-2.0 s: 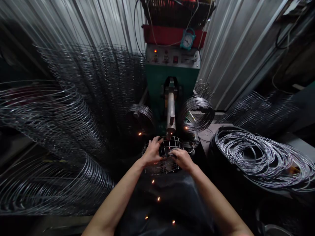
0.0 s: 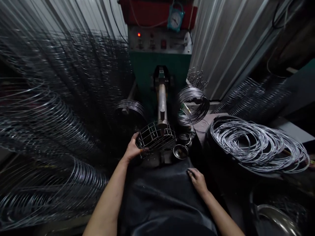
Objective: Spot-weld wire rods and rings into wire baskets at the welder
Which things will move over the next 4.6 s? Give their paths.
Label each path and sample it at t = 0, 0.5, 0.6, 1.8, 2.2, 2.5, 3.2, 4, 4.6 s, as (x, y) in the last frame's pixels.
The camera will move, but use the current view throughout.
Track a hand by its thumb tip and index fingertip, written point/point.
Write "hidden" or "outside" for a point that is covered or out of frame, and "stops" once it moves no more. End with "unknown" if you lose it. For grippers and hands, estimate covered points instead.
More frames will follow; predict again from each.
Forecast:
round wire basket: (158, 149) (158, 158) (157, 160) (163, 153) (162, 149) (163, 144) (160, 139) (158, 142) (164, 157)
small metal spacer tool: (190, 172) (167, 167) (167, 170) (167, 157) (166, 149) (168, 141) (192, 171) (190, 171) (166, 161)
right hand: (189, 170)/(188, 167) (167, 172)/(163, 175) (168, 175)/(163, 178) (170, 159)/(163, 157) (167, 152)/(163, 151) (167, 146)/(163, 145) (190, 167)/(188, 165) (186, 175)/(184, 171) (164, 166)/(159, 158)

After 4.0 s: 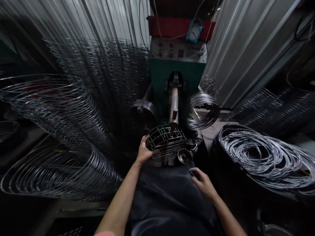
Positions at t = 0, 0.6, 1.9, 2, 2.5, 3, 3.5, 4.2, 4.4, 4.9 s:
round wire basket: (166, 142) (170, 156) (169, 142) (169, 141) (168, 137) (166, 135) (164, 154) (167, 154) stops
small metal spacer tool: (194, 174) (172, 160) (174, 144) (177, 146) (198, 168) (191, 181) (171, 158) (172, 158) (171, 157) (173, 153)
left hand: (158, 150)/(150, 135) (163, 164)/(163, 143) unknown
right hand: (190, 177)/(188, 173) (169, 164)/(165, 157) (172, 145)/(171, 141) (173, 147)/(174, 141) (195, 166)/(194, 166) (188, 180)/(187, 180) (170, 160)/(165, 161) (170, 162)/(166, 156) (170, 159)/(167, 156) (171, 154)/(168, 154)

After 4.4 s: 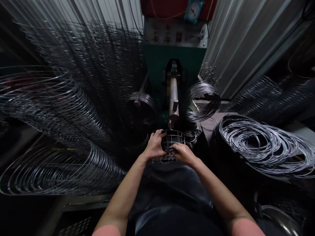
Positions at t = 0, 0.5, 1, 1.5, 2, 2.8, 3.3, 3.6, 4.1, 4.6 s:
round wire basket: (169, 146) (170, 145) (169, 141) (169, 136) (169, 133) (167, 132) (167, 152) (170, 150) (168, 147) (169, 142)
small metal spacer tool: (173, 149) (174, 146) (173, 140) (185, 147) (193, 164) (197, 169) (176, 154) (176, 154) (173, 151) (173, 144)
left hand: (166, 152)/(167, 134) (165, 148)/(167, 130) (167, 143)/(167, 126) (168, 139)/(167, 122) (168, 133)/(166, 118) (160, 138)/(151, 125) (166, 160)/(164, 139) (168, 158)/(167, 137) (168, 153)/(166, 134) (169, 146)/(167, 129)
right hand: (172, 152)/(168, 149) (172, 147)/(170, 147) (172, 141)/(170, 141) (183, 149)/(181, 145) (192, 161)/(191, 158) (195, 169)/(192, 166) (174, 159)/(169, 158) (173, 157)/(169, 152) (174, 153)/(170, 151) (173, 145)/(170, 144)

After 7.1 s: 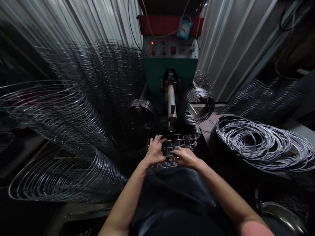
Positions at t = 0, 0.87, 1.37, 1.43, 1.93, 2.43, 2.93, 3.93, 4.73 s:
round wire basket: (171, 151) (170, 144) (169, 139) (169, 138) (168, 135) (166, 134) (169, 149) (170, 145) (169, 137)
small metal spacer tool: (175, 155) (174, 143) (177, 137) (179, 141) (197, 172) (193, 162) (171, 149) (173, 146) (175, 139)
left hand: (165, 157)/(166, 139) (167, 148)/(166, 131) (167, 142)/(164, 126) (167, 142)/(164, 126) (166, 134)/(162, 121) (159, 141)/(148, 128) (166, 154)/(163, 138) (169, 148)/(166, 131) (169, 140)/(163, 122)
right hand: (173, 158)/(170, 153) (173, 145)/(170, 144) (173, 140)/(172, 136) (175, 142)/(175, 136) (197, 172)/(192, 169) (190, 164)/(188, 159) (170, 150)/(167, 148) (173, 147)/(170, 146) (173, 141)/(170, 137)

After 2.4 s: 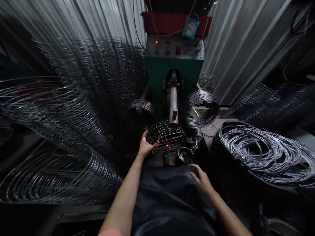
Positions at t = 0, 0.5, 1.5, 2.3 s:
round wire basket: (166, 138) (169, 155) (170, 151) (170, 142)
small metal spacer tool: (193, 170) (170, 155) (173, 151) (176, 144)
left hand: (159, 145)/(148, 130) (165, 160)/(163, 142) (168, 153)/(166, 136) (169, 144)/(164, 126)
right hand: (191, 172)/(188, 167) (170, 156)/(167, 154) (173, 153)/(170, 151) (173, 147)/(171, 142)

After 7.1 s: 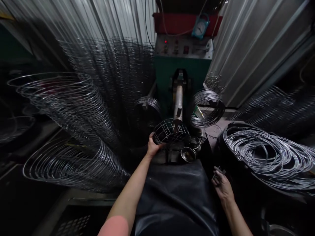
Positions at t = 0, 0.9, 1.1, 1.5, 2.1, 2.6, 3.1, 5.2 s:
round wire basket: (171, 134) (170, 154) (169, 155) (171, 153) (172, 148) (172, 142) (174, 136) (173, 148)
small metal spacer tool: (218, 174) (175, 155) (175, 159) (175, 157) (176, 147) (179, 141) (195, 161) hidden
left hand: (165, 144)/(154, 132) (167, 161)/(168, 140) (168, 160)/(168, 140) (168, 157)/(169, 138) (170, 149)/(170, 133) (171, 142)/(170, 127) (173, 135)/(170, 124) (167, 135)/(169, 136)
right hand: (215, 172)/(214, 169) (172, 156)/(170, 155) (173, 162)/(170, 157) (176, 158)/(172, 156) (174, 148)/(172, 147) (177, 143)/(175, 138) (189, 158)/(188, 159) (179, 131)/(179, 131)

